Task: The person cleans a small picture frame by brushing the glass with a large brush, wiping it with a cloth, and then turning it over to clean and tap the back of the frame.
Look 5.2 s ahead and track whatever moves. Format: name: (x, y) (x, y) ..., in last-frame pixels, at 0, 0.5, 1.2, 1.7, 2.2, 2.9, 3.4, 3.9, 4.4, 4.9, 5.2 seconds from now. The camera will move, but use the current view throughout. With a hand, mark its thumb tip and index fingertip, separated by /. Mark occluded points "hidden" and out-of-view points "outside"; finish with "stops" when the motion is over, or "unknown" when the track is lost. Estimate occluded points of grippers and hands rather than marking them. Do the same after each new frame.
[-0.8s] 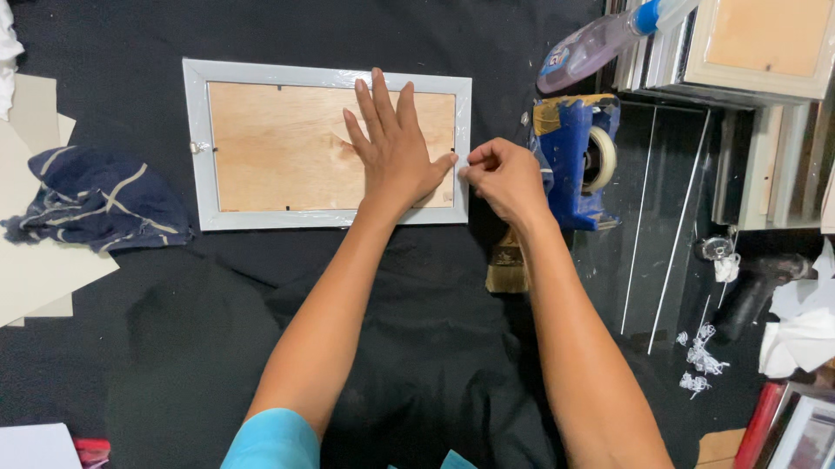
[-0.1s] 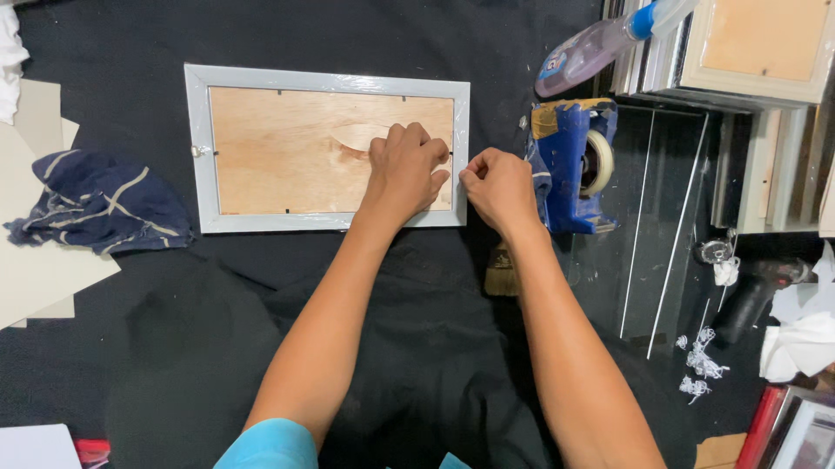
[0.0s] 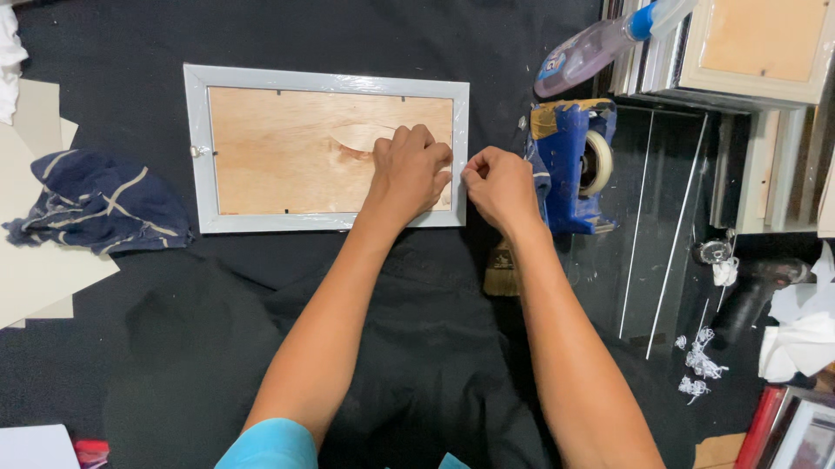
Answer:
wide brush with red-tipped handle: (502, 257) (502, 257) (502, 257) (502, 257) (502, 257) (502, 257) (502, 257) (502, 257) (502, 257) (510, 249) (525, 244)
left hand: (446, 177)/(445, 165) (449, 176)/(448, 166) (444, 163)/(443, 151) (461, 172)/(428, 128) (450, 202)/(423, 206) (436, 195)/(422, 198) (444, 154)/(448, 144) (466, 139)/(455, 119) (460, 163)/(424, 124) (365, 103)/(335, 64) (169, 183)/(142, 168)
right hand: (468, 172)/(469, 174) (481, 169)/(478, 165) (464, 164)/(459, 158) (567, 124)/(562, 124) (628, 209)/(633, 212) (614, 200)/(619, 208) (508, 188)/(502, 177) (489, 187)/(478, 175) (485, 195)/(474, 176) (497, 218)/(527, 230) (524, 200)/(549, 227)

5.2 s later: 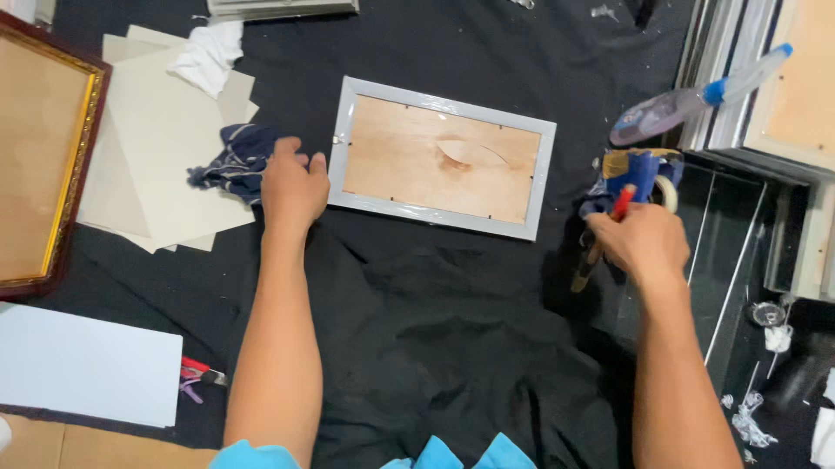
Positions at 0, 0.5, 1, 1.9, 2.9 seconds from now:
wide brush with red-tipped handle: (599, 244) (446, 191) (319, 163) (412, 75) (614, 275)
small gray picture frame with wooden backing: (442, 160) (426, 151) (422, 153) (429, 152) (440, 164)
left hand: (318, 155)/(297, 142) (323, 144)/(322, 146) (304, 134)/(313, 140) (347, 150)/(319, 140) (380, 164)/(319, 146)
right hand: (597, 214)/(615, 243) (466, 180)/(476, 195) (358, 157)/(355, 164) (436, 82)/(431, 77) (556, 256)/(548, 246)

